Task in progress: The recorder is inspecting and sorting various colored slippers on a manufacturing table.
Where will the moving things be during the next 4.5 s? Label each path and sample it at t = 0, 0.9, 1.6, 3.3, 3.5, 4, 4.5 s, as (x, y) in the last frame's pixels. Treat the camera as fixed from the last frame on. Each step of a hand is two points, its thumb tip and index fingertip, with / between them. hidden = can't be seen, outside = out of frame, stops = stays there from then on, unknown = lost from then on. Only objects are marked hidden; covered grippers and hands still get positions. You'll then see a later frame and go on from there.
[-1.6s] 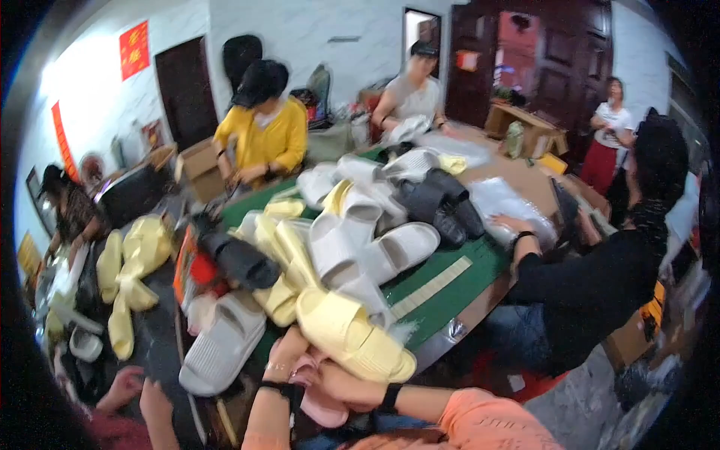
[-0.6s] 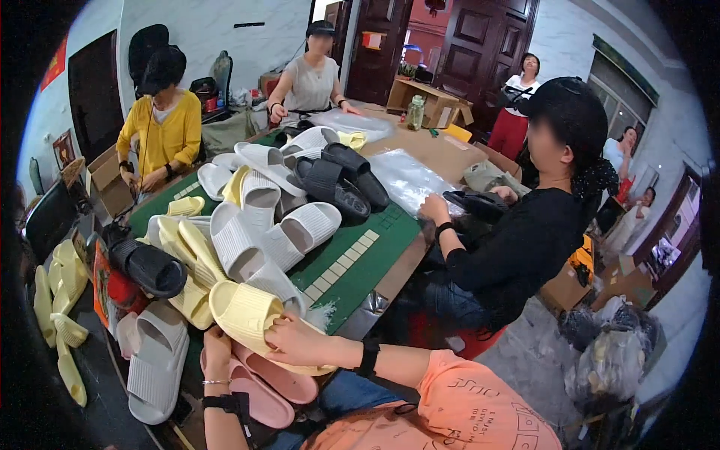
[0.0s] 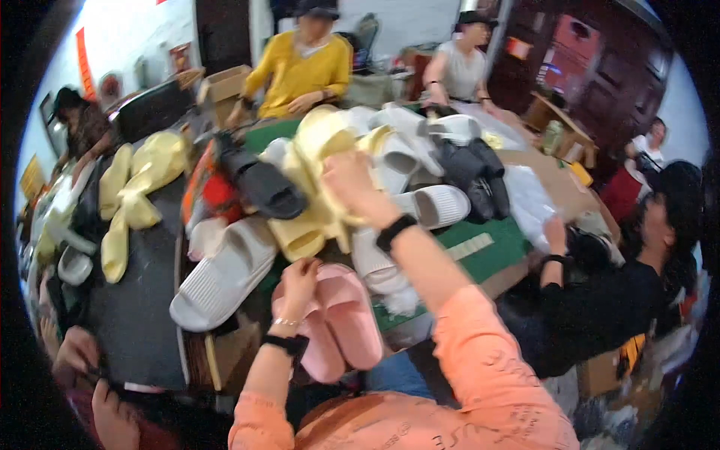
yellow ribbed slipper: (332, 152) (333, 182) stops
left hand: (314, 265)/(313, 264) (312, 261)/(310, 255) (314, 258)/(317, 252) (299, 261)/(307, 265) (295, 258)/(305, 262) (298, 259)/(305, 261) (302, 260)/(306, 261)
right hand: (324, 181)/(332, 178) (330, 256)/(327, 254) (324, 261)/(326, 263) (319, 271)/(318, 268) stops

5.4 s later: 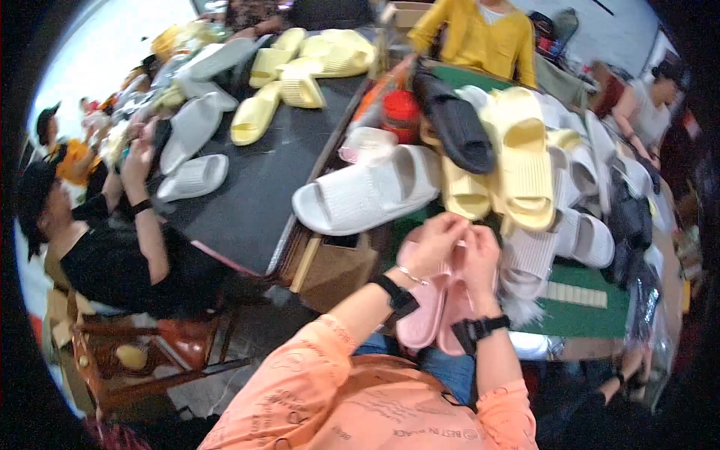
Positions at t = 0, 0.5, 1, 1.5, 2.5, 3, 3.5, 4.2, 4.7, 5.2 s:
pink slipper: (421, 309) (421, 309) (433, 309) (623, 290) (617, 301) stops
pink slipper: (457, 313) (457, 313) (479, 291) (617, 325) (609, 337) stops
grey ribbed slipper: (585, 238) (585, 238) (585, 238) (585, 238) (598, 236) (575, 251) (509, 264) (479, 294) stops
grey ribbed slipper: hidden hidden hidden hidden hidden hidden (604, 297) (424, 308) (422, 279) (423, 275)
left hand: (465, 223)/(468, 226) (456, 215)/(461, 217) (421, 197)/(431, 191) (435, 217)/(442, 218) (446, 268)/(451, 270) (473, 255)/(482, 241) (434, 256)/(443, 262) (411, 219)/(417, 211) (433, 311)/(433, 282) (449, 282)/(437, 271)
right hand: (469, 232)/(466, 231) (475, 304)/(479, 298) (439, 327)/(444, 311) (623, 299)/(628, 297) (581, 248)/(589, 250) (575, 286)/(586, 269) (621, 311)/(618, 292) (455, 315)/(454, 294) (435, 292)/(451, 272) (523, 346)/(515, 341)

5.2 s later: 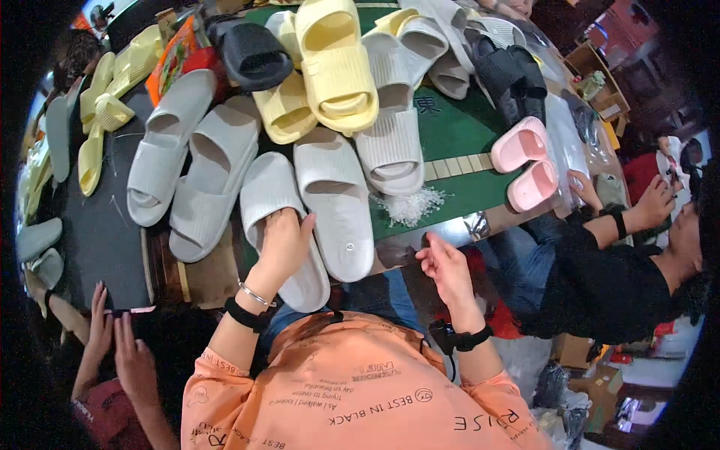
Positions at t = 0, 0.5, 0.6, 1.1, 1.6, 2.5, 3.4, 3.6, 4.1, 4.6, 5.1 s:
grey ribbed slipper: (335, 202) (335, 202) (335, 202) (335, 202) (341, 235) (322, 237) stops
grey ribbed slipper: (281, 225) (299, 236) (301, 238) (306, 246) (301, 237) (291, 243) (296, 242) (295, 243) (293, 245) (297, 259) (297, 259)
thin clear plastic tie: hidden hidden hidden hidden hidden (302, 247) (300, 254) (309, 259) (286, 244) (300, 154) (324, 155)
left hand: (311, 217)/(294, 212) (336, 213)/(329, 235) (341, 214)/(333, 232) (347, 224)/(340, 238) (343, 229)/(335, 233) (281, 177)/(282, 176) (294, 182)/(290, 189) (295, 180)/(291, 189) (291, 182)/(291, 188) (292, 156)/(299, 156) (326, 160)/(324, 160)
right hand: (434, 241)/(423, 240) (490, 222)/(479, 213) (520, 223)/(509, 213) (443, 219)/(439, 207) (363, 206)/(349, 177) (315, 249)/(305, 250) (304, 244)/(297, 246) (319, 243)/(307, 252) (279, 222)/(281, 231) (408, 279)/(401, 270) (350, 266)/(345, 257)

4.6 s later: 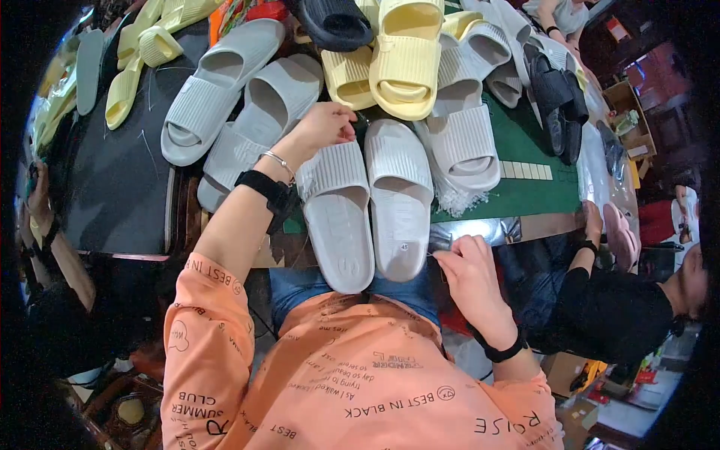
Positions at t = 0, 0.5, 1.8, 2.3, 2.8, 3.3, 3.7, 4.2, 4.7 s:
thin clear plastic tie: (356, 119) (379, 125) (360, 118) (336, 113) (372, 123) (368, 123) (366, 126) (365, 128) (353, 126)
left hand: (349, 119)/(354, 121) (381, 130)/(377, 131) (353, 114)/(368, 122) (335, 123)/(345, 121) (370, 130)/(372, 132) (360, 126)/(365, 124) (358, 127)/(363, 125) (359, 128)/(364, 127) (346, 128)/(351, 127)
right hand: (448, 261)/(444, 250) (392, 238)/(388, 228) (366, 127)/(363, 126) (345, 126)/(345, 126) (382, 126)/(378, 129) (373, 132)/(374, 136) (371, 133)/(371, 137) (370, 137)/(370, 139) (360, 133)/(361, 133)

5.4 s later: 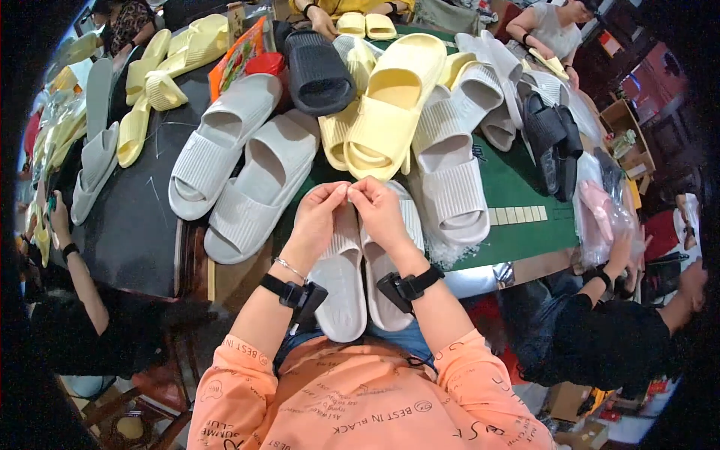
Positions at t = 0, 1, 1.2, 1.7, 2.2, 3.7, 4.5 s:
yellow ribbed slipper: (391, 107) (391, 107) (391, 107) (391, 107) (408, 106) (382, 252) (378, 241)
grey ribbed slipper: (391, 259) (436, 197) (529, 205) (534, 233) (538, 239) (538, 239) hidden
grey ribbed slipper: (338, 270) (347, 240) (490, 212) (503, 207) (508, 212) (508, 212) hidden
light grey ribbed slipper: (450, 174) (450, 174) (450, 174) (450, 174) (450, 174) (450, 174) (476, 142)
left hand: (342, 187)/(348, 186) (302, 330)/(299, 328) (277, 336)/(277, 335) (245, 357)/(241, 357) (341, 249)/(339, 224) (294, 235)/(294, 196) (359, 262)/(349, 232)
right hand: (351, 190)/(350, 195) (395, 308)/(404, 279) (521, 252)/(544, 226) (519, 212)/(527, 209) (413, 145)/(412, 139) (371, 195)/(366, 180) (485, 182)/(499, 166)

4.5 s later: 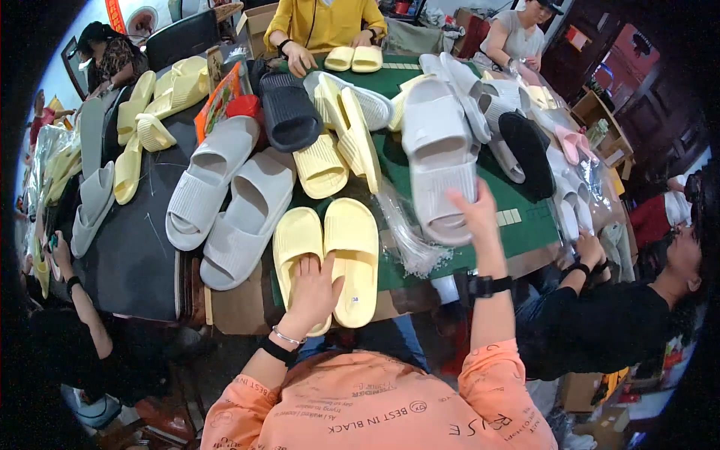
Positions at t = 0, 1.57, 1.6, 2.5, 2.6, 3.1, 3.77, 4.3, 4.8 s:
yellow ribbed slipper: (299, 256) (303, 260) (303, 260) (306, 269) (308, 269) (310, 280) stops
light grey ribbed slipper: (439, 157) (478, 196) stops
thin clear plastic tie: hidden (356, 272) (355, 272) (301, 252) (302, 252) (311, 201) (344, 205) (349, 208) (331, 196)
left hand: (341, 280)/(330, 253) (340, 289)/(346, 279) (341, 287)/(348, 279) (311, 211)/(306, 218) (311, 215)/(310, 221) (306, 202)/(309, 202) (342, 206)/(344, 204) (348, 204)/(343, 207) (334, 202)/(338, 203)
right hand: (451, 193)/(464, 177) (373, 290)/(370, 270) (364, 290)/(362, 271) (296, 244)/(290, 244) (300, 242)/(294, 242) (396, 317)/(393, 310) (346, 316)/(347, 313) (351, 273)/(353, 254) (335, 189)/(340, 183)

